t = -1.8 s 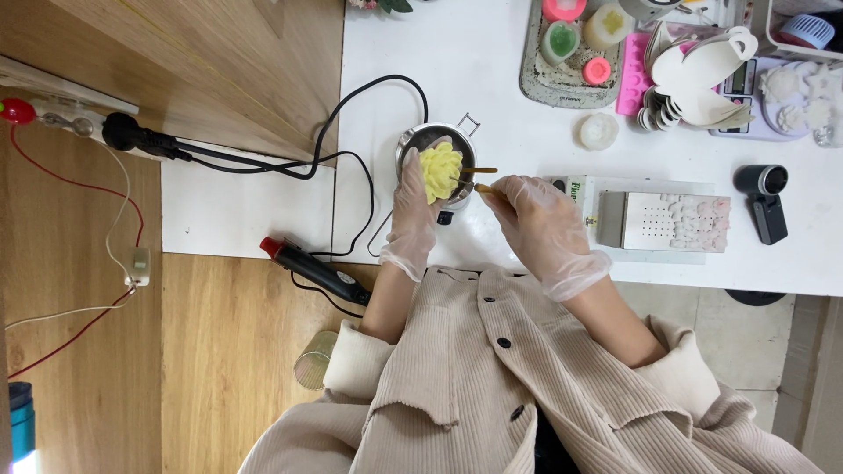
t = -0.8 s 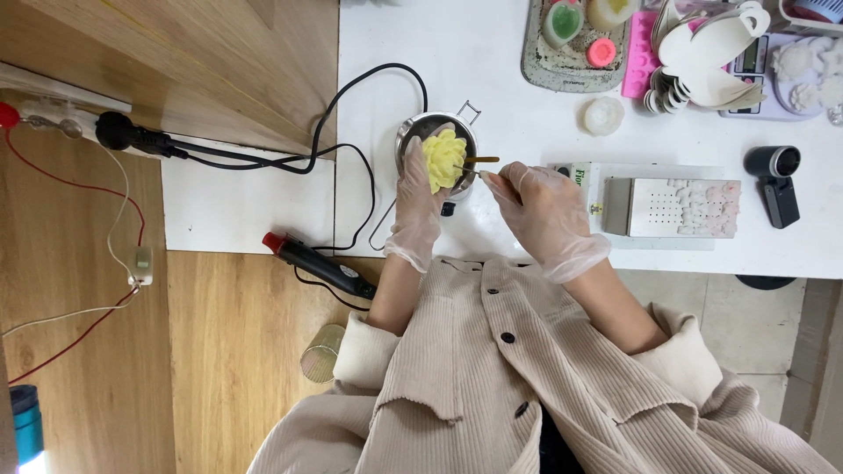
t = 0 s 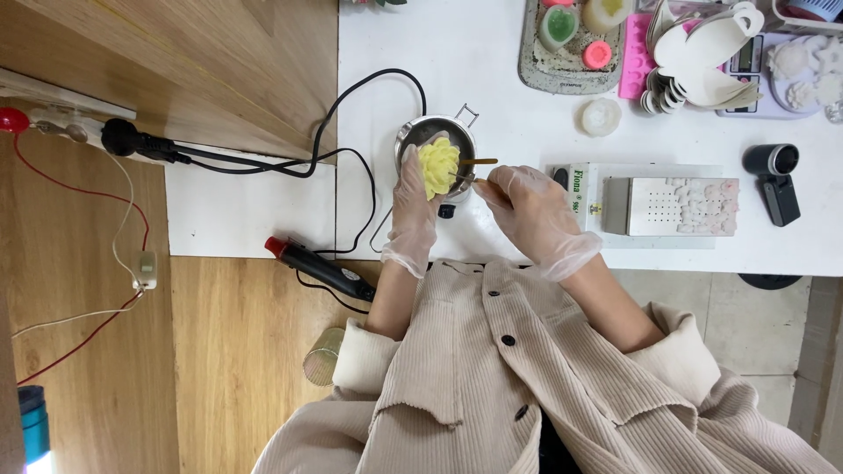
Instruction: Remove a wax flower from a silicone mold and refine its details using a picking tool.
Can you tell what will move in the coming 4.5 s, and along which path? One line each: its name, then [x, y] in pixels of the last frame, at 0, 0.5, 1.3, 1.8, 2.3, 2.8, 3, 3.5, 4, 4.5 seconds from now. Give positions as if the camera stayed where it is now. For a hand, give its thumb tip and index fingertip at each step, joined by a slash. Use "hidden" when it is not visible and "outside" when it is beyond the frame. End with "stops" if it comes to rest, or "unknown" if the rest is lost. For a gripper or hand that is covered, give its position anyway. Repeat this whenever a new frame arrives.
left hand: [407, 150]/[422, 145] [409, 150]/[427, 145] [416, 146]/[430, 139] [416, 144]/[443, 150] [417, 147]/[443, 151] [418, 146]/[443, 153] [418, 146]/[442, 152] stops
right hand: [479, 188]/[497, 191] [478, 191]/[491, 187] [504, 190]/[509, 175] [496, 186]/[505, 178] [489, 185]/[503, 185] [487, 182]/[504, 187] [486, 186]/[497, 182] [485, 182]/[502, 187] stops

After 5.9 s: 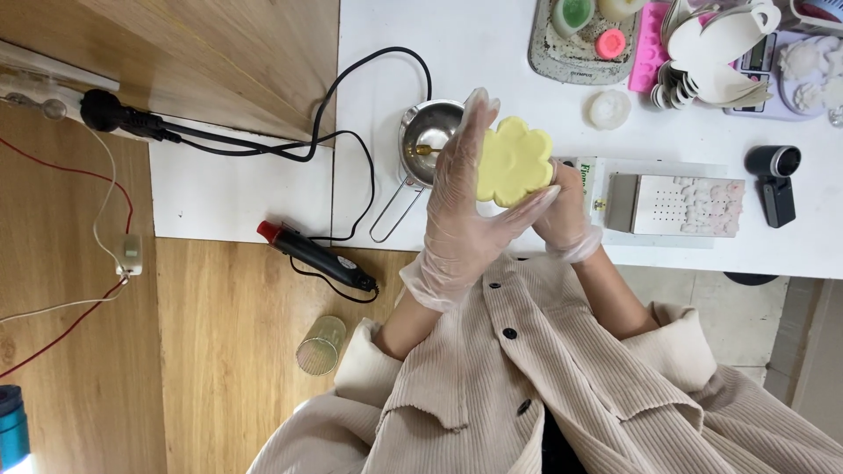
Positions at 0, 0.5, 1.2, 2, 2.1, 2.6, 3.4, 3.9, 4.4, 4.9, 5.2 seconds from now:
yellow wax flower: [512, 162] [453, 141] [450, 152] [455, 149] [457, 151] [456, 146] [502, 177] [498, 175] [481, 168] [474, 162] [476, 146]
wooden-handled picking tool: hidden [498, 166] [487, 172] [486, 170] [487, 170] [494, 165] hidden hidden [531, 192] [520, 192] [516, 183]
left hand: [550, 197]/[470, 97] [442, 130]/[454, 116] [433, 133]/[453, 127] [438, 129]/[458, 125] [440, 130]/[460, 125] [435, 130]/[458, 120] [541, 205]/[494, 111] [541, 195]/[495, 117] [520, 177]/[494, 121] [511, 167]/[493, 125] [485, 149]/[487, 122]
right hand: [508, 186]/[511, 166] [496, 177]/[511, 167] [481, 177]/[502, 177] [481, 176]/[502, 182] [479, 175]/[497, 177] [489, 172]/[508, 171] [508, 189]/[521, 160] [514, 192]/[525, 168] [510, 190]/[528, 179] [505, 193]/[523, 180] [499, 186]/[514, 179]

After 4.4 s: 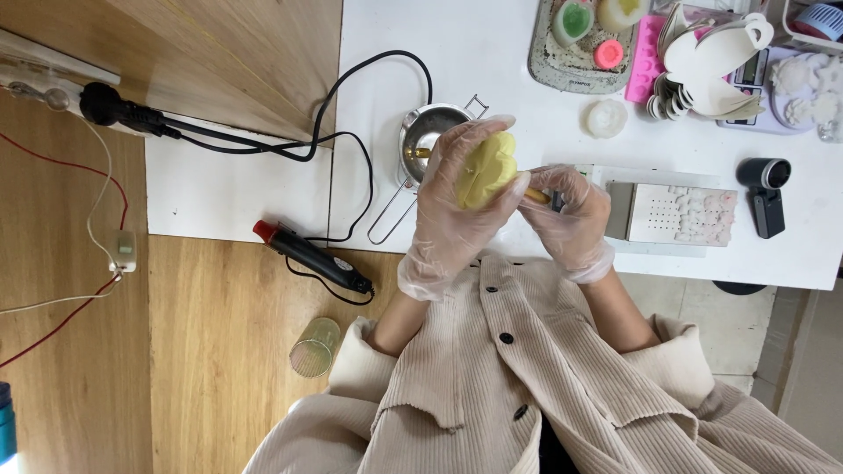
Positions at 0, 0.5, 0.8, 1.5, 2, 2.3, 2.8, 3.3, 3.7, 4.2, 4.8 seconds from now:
yellow wax flower: [486, 170] [479, 163] [480, 147] [425, 150] [435, 154] [440, 153] [406, 129] [426, 154] [430, 165] [445, 173] [452, 268]
wooden-handled picking tool: [533, 195] [523, 194] [520, 186] [528, 192] [578, 169] [571, 183] [628, 194] [742, 172] outside outside outside
left hand: [525, 180]/[501, 123] [516, 170]/[499, 126] [490, 151]/[491, 123] [405, 129]/[440, 116] [406, 127]/[463, 120] [413, 125]/[462, 113] [376, 101]/[422, 85] [399, 130]/[441, 112] [404, 146]/[440, 115] [419, 154]/[449, 123] [415, 263]/[448, 220]
right hand: [512, 192]/[531, 181] [508, 195]/[526, 183] [503, 187]/[517, 181] [514, 194]/[533, 188] [589, 174]/[580, 185] [584, 187]/[574, 195] [639, 198]/[620, 209] [751, 179]/[710, 195] outside/[825, 178] outside/[837, 74] [737, 7]/outside

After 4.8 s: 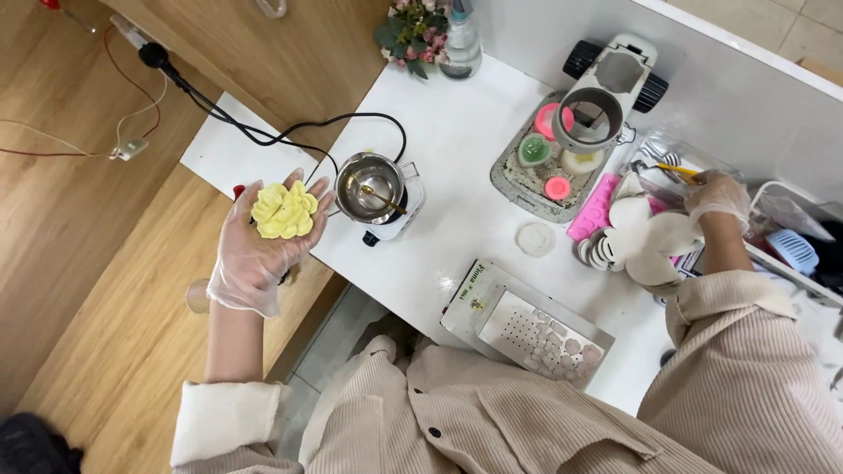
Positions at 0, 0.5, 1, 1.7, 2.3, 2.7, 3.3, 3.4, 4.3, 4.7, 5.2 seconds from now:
yellow wax flower: [285, 211] [332, 204] [325, 163] [296, 157] [282, 164] [298, 164] [328, 160] [339, 160] [381, 169] [367, 167] [367, 167]
wooden-handled picking tool: [694, 180] [688, 164] stops
gold stirring spoon: [385, 200] [385, 200] [385, 200] [385, 200] [385, 200] [385, 200] [392, 164] [393, 168] [398, 153] [387, 133] [360, 178]
left hand: [256, 187]/[297, 172] [311, 179]/[348, 170] [313, 134]/[343, 138] [279, 127]/[312, 138] [260, 135]/[298, 138] [285, 136]/[316, 137] [314, 126]/[340, 140] [334, 124]/[351, 144] [382, 144]/[367, 146] [333, 136]/[330, 147] [243, 144]/[254, 147]
right hand: [690, 191]/[697, 178] [712, 177]/[724, 179] [466, 215]/[475, 192] [396, 97]/[402, 94] [381, 133]/[389, 131] [357, 115]/[366, 110] [401, 183]/[424, 175] [406, 184]/[417, 183] [408, 160]/[414, 160] [405, 142]/[413, 136] [396, 223]/[389, 225]

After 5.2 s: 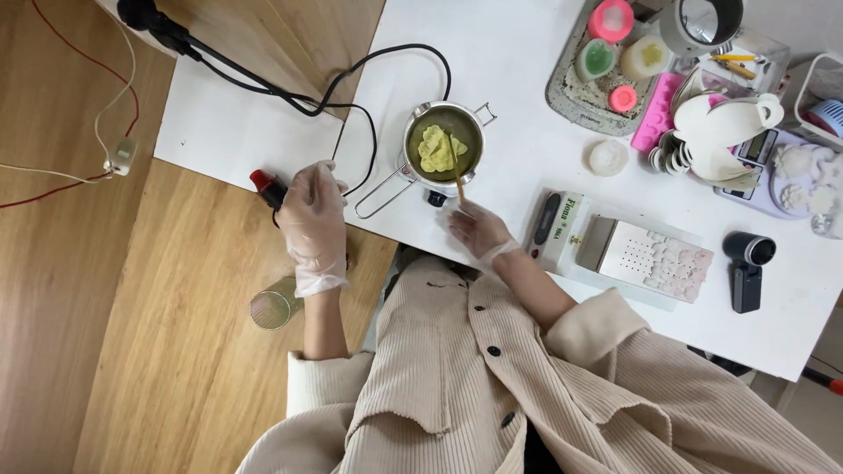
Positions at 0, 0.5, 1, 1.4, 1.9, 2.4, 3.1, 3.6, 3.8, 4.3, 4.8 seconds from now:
left hand: [327, 172]/[332, 169] [329, 179]/[336, 175] [322, 178]/[327, 172] [304, 201]/[310, 198] [275, 339]/[278, 333] [320, 419]/[322, 414] [297, 408]/[290, 406] [303, 401]/[299, 396] [310, 412]/[307, 405] outside outside
right hand: [467, 201]/[456, 204] [441, 203]/[423, 199] [439, 207]/[436, 210] [440, 219]/[429, 218] [401, 256]/[384, 263] [370, 298]/[373, 305] [274, 338]/[267, 356] [265, 363]/[259, 387] [279, 364]/[273, 388] [327, 337]/[325, 358] [402, 324]/[393, 349]

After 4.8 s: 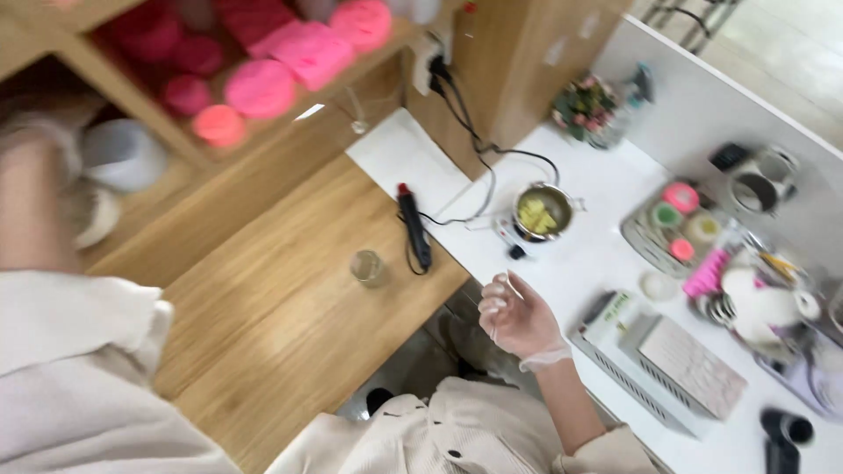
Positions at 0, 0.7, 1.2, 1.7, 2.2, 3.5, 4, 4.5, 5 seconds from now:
translucent silicone flower mold: [154, 172] [157, 283] [533, 317] [558, 254] [583, 209] [572, 205] stops
left hand: [301, 130]/[281, 132] [363, 299]/[314, 240] [548, 339]/[504, 265] [536, 286]/[512, 257] [514, 249]/[510, 241] [514, 223]/[518, 230] [533, 269]/[532, 275] [572, 307]/[569, 307] [663, 327]/[644, 317]
right hand: [511, 277]/[505, 283] [563, 312]/[554, 321] [553, 322]/[533, 295] [583, 275]/[572, 258] [590, 231]/[598, 217] [584, 228]/[582, 236] [676, 262]/[677, 257] outside/[813, 468] outside

